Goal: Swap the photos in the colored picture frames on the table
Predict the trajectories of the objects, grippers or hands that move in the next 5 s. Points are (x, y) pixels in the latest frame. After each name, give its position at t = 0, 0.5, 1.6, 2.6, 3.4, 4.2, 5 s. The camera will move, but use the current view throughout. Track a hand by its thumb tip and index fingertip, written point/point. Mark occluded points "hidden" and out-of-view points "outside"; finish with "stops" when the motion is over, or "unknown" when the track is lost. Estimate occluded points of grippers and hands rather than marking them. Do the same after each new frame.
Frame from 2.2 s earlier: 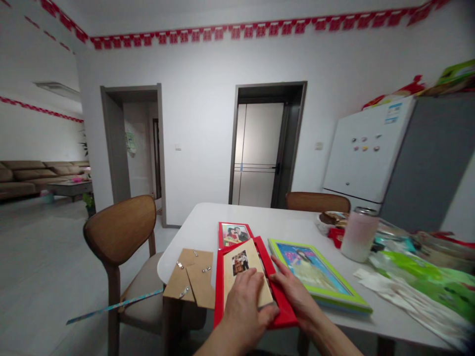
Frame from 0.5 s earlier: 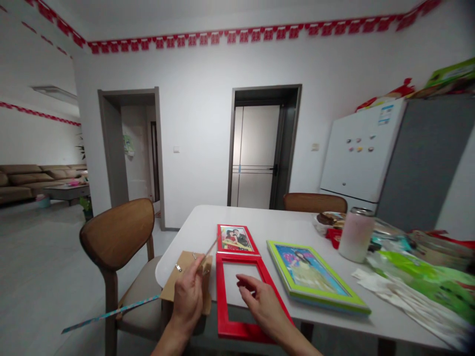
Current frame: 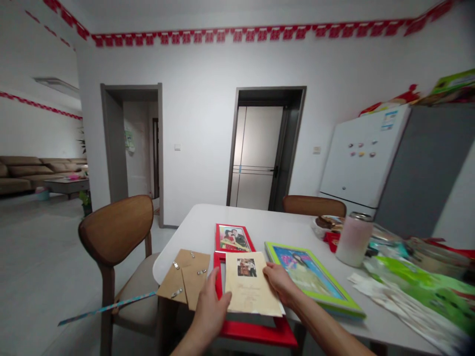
red picture frame: (251, 293) (251, 293) (251, 293) (242, 290) (247, 294) (241, 291) (239, 292)
brown backing board with clips: (187, 277) (187, 277) (195, 272) (241, 289) (244, 292) (239, 288) (238, 292)
left hand: (227, 293)/(220, 269) outside/(238, 315) (170, 283)/(181, 268) (249, 342)/(240, 305) (243, 342)/(237, 304) (240, 342)/(236, 306) (239, 350)/(234, 305)
right hand: (261, 271)/(249, 266) (256, 272)/(249, 273) (226, 278)/(223, 264) (261, 314)/(253, 299) (257, 289)/(257, 292) (230, 281)/(227, 287) (236, 260)/(237, 263)

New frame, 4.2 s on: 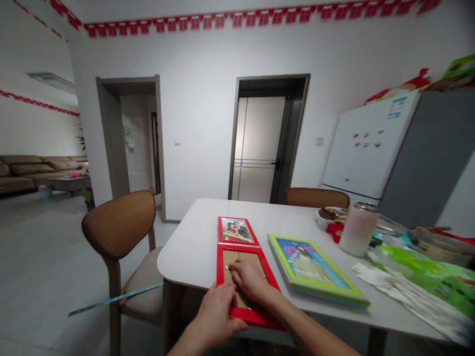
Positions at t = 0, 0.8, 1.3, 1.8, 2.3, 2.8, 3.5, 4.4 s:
red picture frame: (246, 281) (244, 282) (247, 266) (313, 243) (311, 258) stops
purple wedding photo with cream back: hidden hidden hidden (313, 243) (310, 257) stops
brown backing board with clips: (243, 278) (243, 282) (249, 263) hidden hidden hidden hidden hidden
red picture frame: (237, 231) (237, 231) (237, 231) (237, 231) (237, 231) (238, 231) (226, 259) (238, 272)
couple photo with white back: (237, 230) (237, 230) (237, 230) (237, 230) (237, 230) (238, 229) (228, 254) hidden
left hand: (246, 329)/(241, 295) (245, 336)/(239, 294) (250, 308)/(251, 280) (290, 259)/(279, 240) (289, 278)/(282, 260) (235, 269)/(231, 262) (222, 282)/(216, 268) (249, 313)/(260, 301)
right hand: (234, 271)/(231, 277) (239, 251)/(241, 254) (277, 269)/(265, 269) unknown

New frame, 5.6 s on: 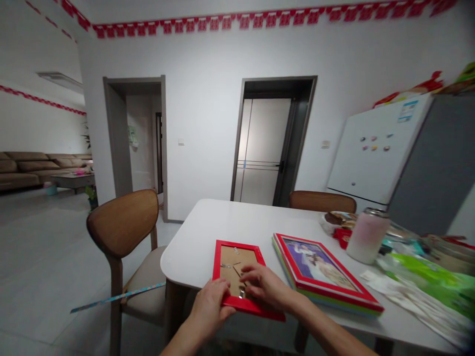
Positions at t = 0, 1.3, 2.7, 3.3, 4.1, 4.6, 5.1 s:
red picture frame: (243, 275) (245, 278) (247, 268) (251, 273) (252, 278) stops
couple photo with white back: hidden hidden (244, 265) (215, 260) (218, 267) (233, 254) (251, 272)
brown backing board with clips: (240, 272) (242, 276) (196, 268) (192, 268) stops
left hand: (232, 313)/(232, 288) (234, 315)/(234, 287) (205, 268)/(203, 253) (203, 258)/(201, 247) (221, 296)/(222, 269) (221, 256)/(222, 248) (232, 288)/(232, 272)
right hand: (249, 284)/(241, 280) (241, 259)/(241, 254) (268, 263)/(269, 249) (270, 270)/(266, 255) (230, 266)/(227, 260) (246, 258)/(243, 249) (264, 263)/(255, 258)

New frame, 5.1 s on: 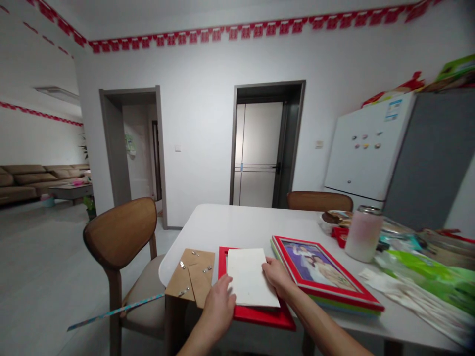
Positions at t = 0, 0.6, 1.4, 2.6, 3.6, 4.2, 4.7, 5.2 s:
red picture frame: (252, 284) (252, 284) (252, 284) (242, 282) (241, 283) (237, 285) (239, 289) (235, 275)
couple photo with white back: (250, 277) (247, 281) (250, 266) stops
brown backing board with clips: (192, 275) (191, 273) (219, 268) (242, 281) (237, 281) (232, 281) (235, 287) (237, 273)
left hand: (231, 295)/(231, 277) (203, 309)/(208, 275) (212, 287)/(219, 277) (242, 323)/(234, 294) (242, 324)/(234, 295) (238, 330)/(231, 299) (239, 338)/(230, 298) (241, 311)/(245, 286)
right hand: (263, 267)/(254, 262) (257, 271)/(260, 267) (237, 285)/(231, 272) (257, 274)/(257, 284) (245, 322)/(240, 317) (224, 285)/(221, 284) (230, 257)/(234, 262) (267, 268)/(261, 265)

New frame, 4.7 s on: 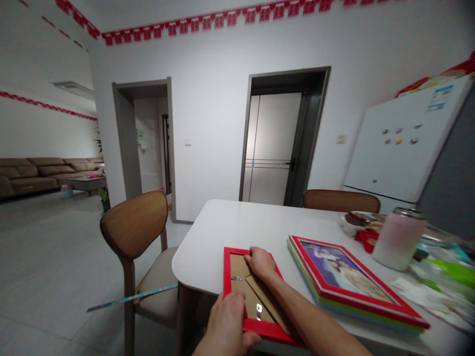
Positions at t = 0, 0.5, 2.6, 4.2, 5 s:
red picture frame: (257, 291) (253, 275) (254, 220) (256, 225) (278, 287)
couple photo with white back: (269, 268) (269, 268) (269, 268) (256, 224) hidden
brown backing board with clips: (254, 289) (254, 274) hidden hidden (281, 287)
left hand: (258, 342)/(247, 299) (260, 314)/(264, 288) (237, 232)/(229, 223) unknown
right hand: (244, 256)/(248, 261) (287, 270)/(279, 266) (284, 224)/(289, 215) (252, 240)/(247, 231) (316, 283)/(306, 265)

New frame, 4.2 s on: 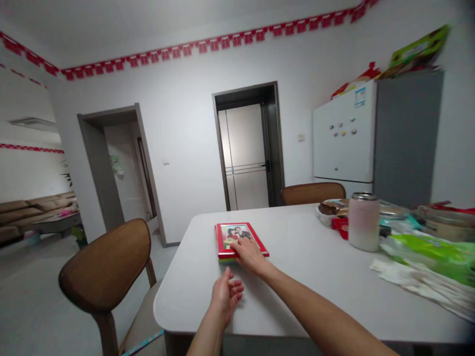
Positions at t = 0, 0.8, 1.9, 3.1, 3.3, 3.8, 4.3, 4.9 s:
red picture frame: (239, 238) (267, 308) (263, 315) (259, 313) (259, 314) (262, 310) (269, 313) (264, 305)
couple photo with white back: (239, 236) hidden hidden hidden hidden hidden hidden (261, 302)
brown backing board with clips: hidden (269, 312) (262, 316) (256, 311) (254, 314) (258, 311) (256, 296) (198, 310)
right hand: (237, 257)/(230, 248) (298, 297)/(289, 274) (278, 296)/(276, 300) (237, 299)/(237, 304) (242, 282)/(244, 287) (255, 287)/(254, 283) (267, 303)/(260, 294) (288, 297)/(282, 283)

